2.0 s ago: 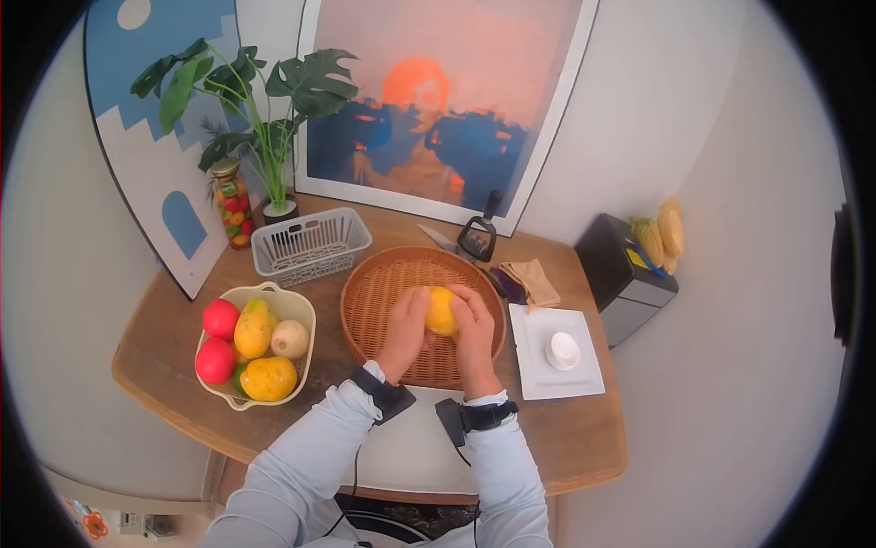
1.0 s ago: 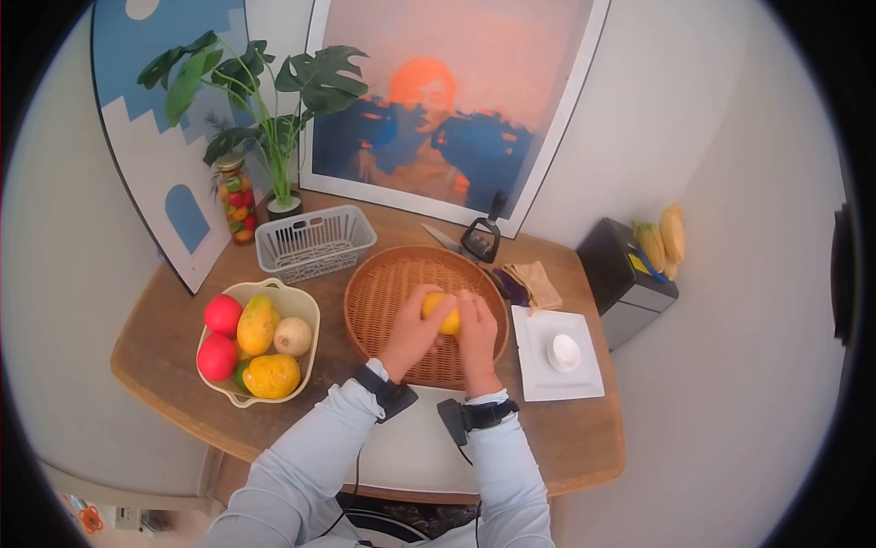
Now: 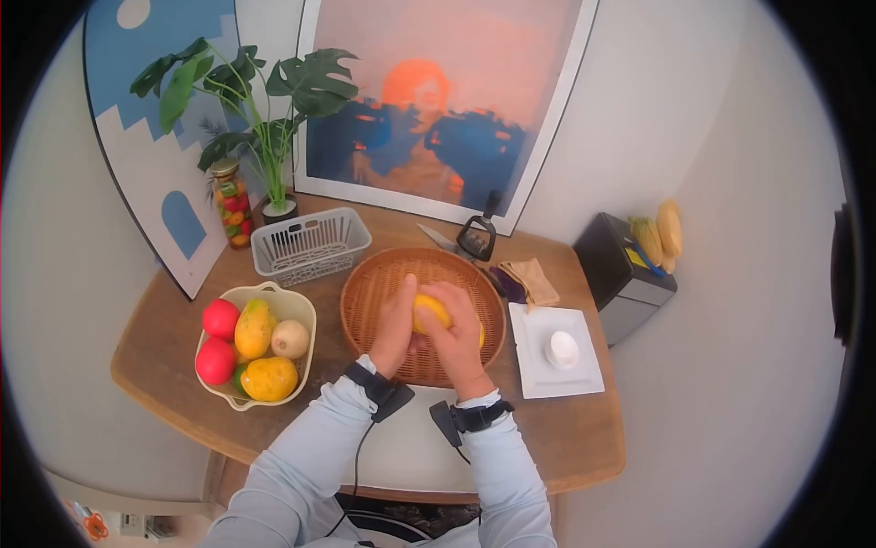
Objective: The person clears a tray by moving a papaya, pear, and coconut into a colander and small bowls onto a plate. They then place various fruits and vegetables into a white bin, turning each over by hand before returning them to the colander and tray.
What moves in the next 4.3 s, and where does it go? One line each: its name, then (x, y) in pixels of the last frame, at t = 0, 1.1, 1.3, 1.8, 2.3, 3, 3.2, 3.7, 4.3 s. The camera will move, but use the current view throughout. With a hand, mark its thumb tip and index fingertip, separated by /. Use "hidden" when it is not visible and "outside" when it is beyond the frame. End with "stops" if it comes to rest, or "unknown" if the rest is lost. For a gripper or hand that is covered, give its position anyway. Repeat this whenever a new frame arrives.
left hand: (416, 284)/(430, 299) (416, 286)/(430, 297) (427, 288)/(436, 302) (429, 290)/(433, 297) (431, 291)/(431, 302) (439, 298)/(438, 302) (417, 287)/(427, 303) stops
right hand: (428, 309)/(429, 292) (426, 305)/(433, 290) (436, 305)/(440, 292) (438, 304)/(443, 297) (443, 302)/(447, 296) (449, 303)/(447, 307) (434, 305)/(436, 299) (432, 304)/(439, 298) (421, 309)/(429, 295)

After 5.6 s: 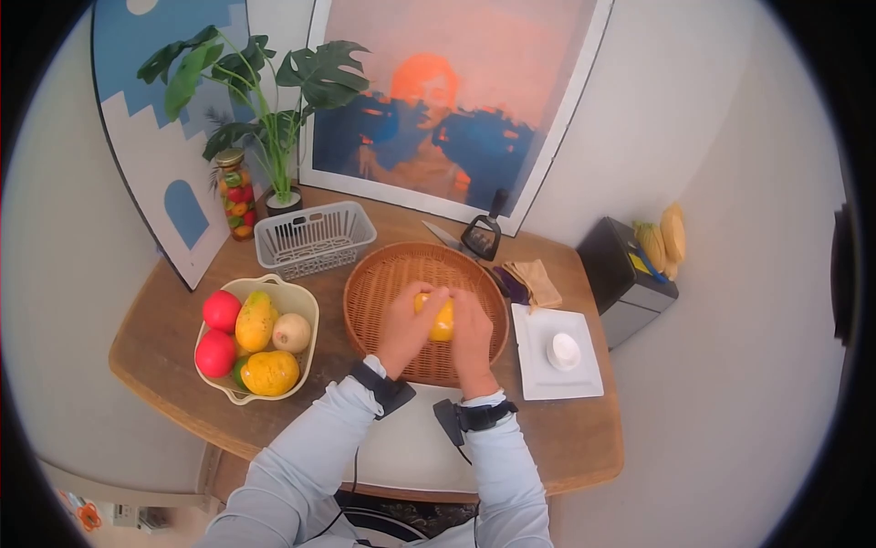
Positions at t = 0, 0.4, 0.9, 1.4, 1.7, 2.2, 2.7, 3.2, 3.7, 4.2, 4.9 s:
right hand: (448, 305)/(449, 296) (444, 301)/(447, 293) (447, 303)/(451, 296) (454, 296)/(450, 298) (457, 297)/(453, 307) (432, 306)/(446, 289) (432, 306)/(445, 294) (447, 305)/(452, 297) (436, 304)/(443, 291) (450, 299)/(451, 293) (428, 311)/(441, 294)

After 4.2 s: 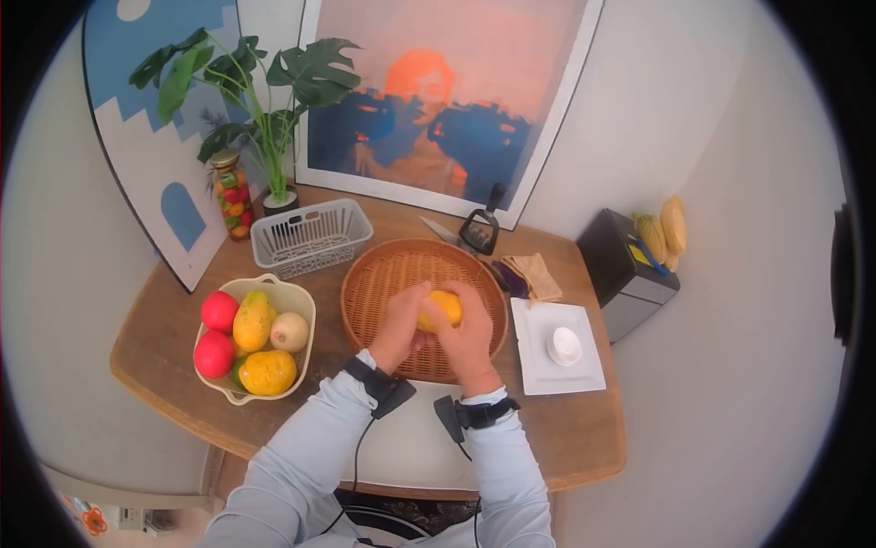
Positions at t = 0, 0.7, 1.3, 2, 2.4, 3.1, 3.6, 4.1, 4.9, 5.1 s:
right hand: (446, 294)/(448, 288) (423, 307)/(437, 289) (441, 301)/(447, 292) (442, 297)/(449, 291) (438, 302)/(445, 293) (433, 299)/(441, 289) (449, 295)/(451, 294) (438, 299)/(448, 289) (437, 296)/(444, 287) (453, 294)/(452, 295)

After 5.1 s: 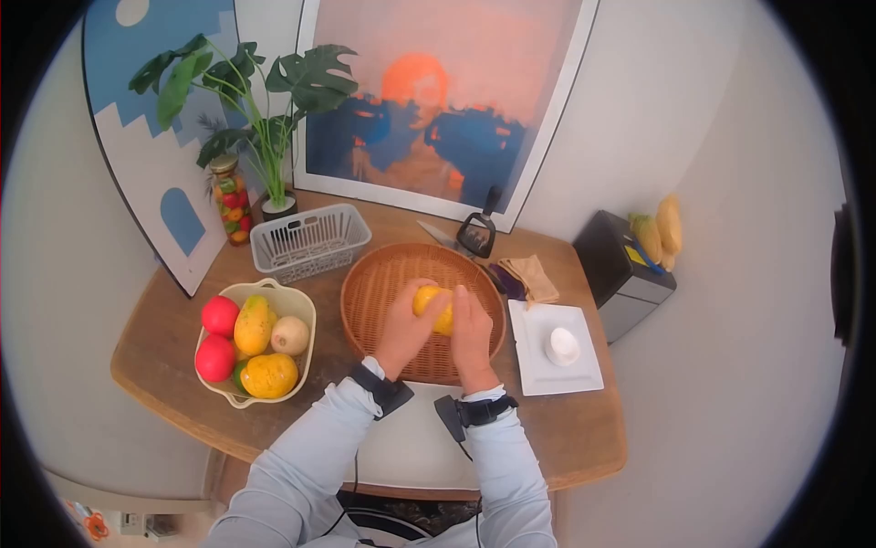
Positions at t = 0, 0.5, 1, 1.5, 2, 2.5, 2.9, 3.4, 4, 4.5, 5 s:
yellow lemon: (434, 310) (440, 311) (437, 424) (397, 424) (402, 430) (422, 431) (423, 451) (412, 459) (421, 449) (443, 342) (456, 312)
left hand: (436, 291)/(434, 290) (455, 307)/(447, 287) (447, 452)/(442, 409) (407, 423)/(402, 409) (399, 432)/(414, 404) (406, 438)/(408, 418) (420, 462)/(418, 443) (426, 469)/(424, 446) (421, 471)/(430, 448) (439, 354)/(443, 339) (389, 316)/(380, 299)
right hand: (451, 297)/(450, 298) (468, 290)/(451, 308) (453, 408)/(457, 419) (437, 441)/(444, 429) (401, 455)/(414, 444) (430, 441)/(437, 424) (432, 467)/(436, 447) (423, 474)/(425, 449) (424, 469)/(422, 452) (437, 350)/(456, 340) (461, 351)/(467, 345)

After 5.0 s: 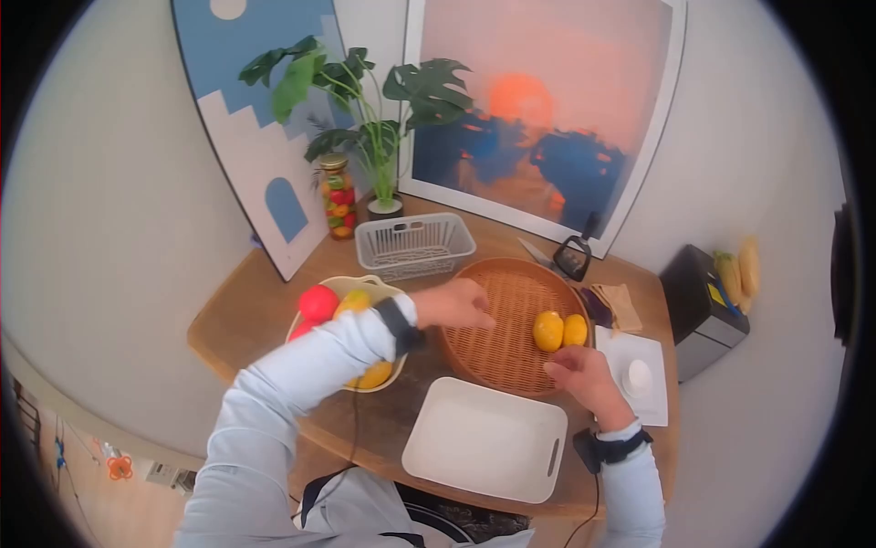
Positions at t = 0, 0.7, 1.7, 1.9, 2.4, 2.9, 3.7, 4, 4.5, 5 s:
plump yellow speckled papaya: (367, 373) (364, 366) (491, 433) (475, 440) (479, 449) (485, 446) (490, 442) (489, 456) (563, 314) (538, 322)
left hand: (490, 326)/(482, 309) (369, 387)/(383, 342) (475, 423)/(478, 419) (468, 435)/(474, 425) (480, 443)/(482, 430) (481, 454)/(484, 438) (481, 451)/(484, 433) (477, 468)/(484, 452) (564, 289)/(560, 307) (535, 291)/(536, 305)
right hand: (550, 367)/(555, 363) (471, 447)/(477, 425) (500, 451)/(496, 428) (482, 445)/(476, 431) (493, 462)/(501, 450) (487, 463)/(495, 441) (494, 458)/(507, 437) (475, 467)/(479, 451) (569, 302)/(565, 306) (552, 303)/(550, 303)

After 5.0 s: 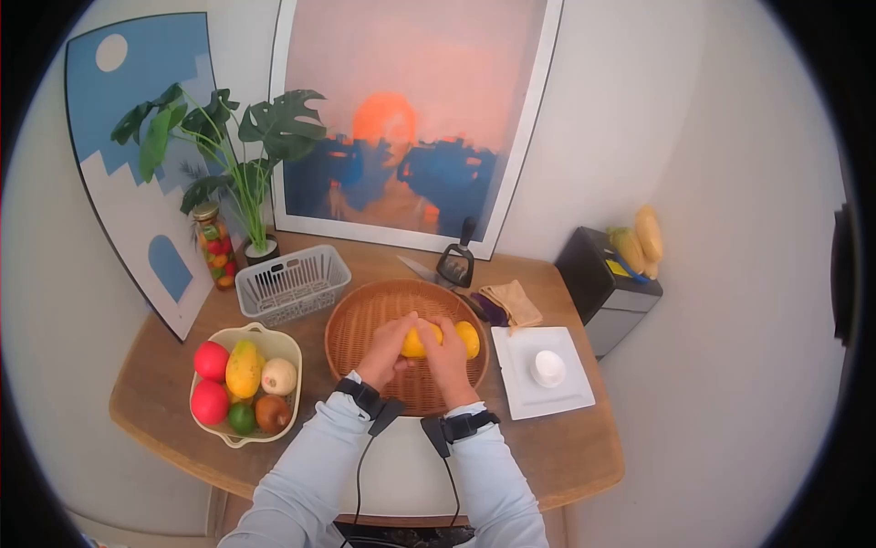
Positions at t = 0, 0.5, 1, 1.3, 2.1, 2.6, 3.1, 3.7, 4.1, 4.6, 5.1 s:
right hand: (427, 320)/(429, 319) (419, 326)/(427, 316) (434, 318)/(428, 326) (419, 322)/(417, 322) (425, 323)/(425, 320) (426, 326)/(427, 327) (423, 326)/(422, 319) (425, 320)/(424, 321) (424, 325)/(423, 319) (422, 322)/(423, 317) (404, 331)/(410, 317)

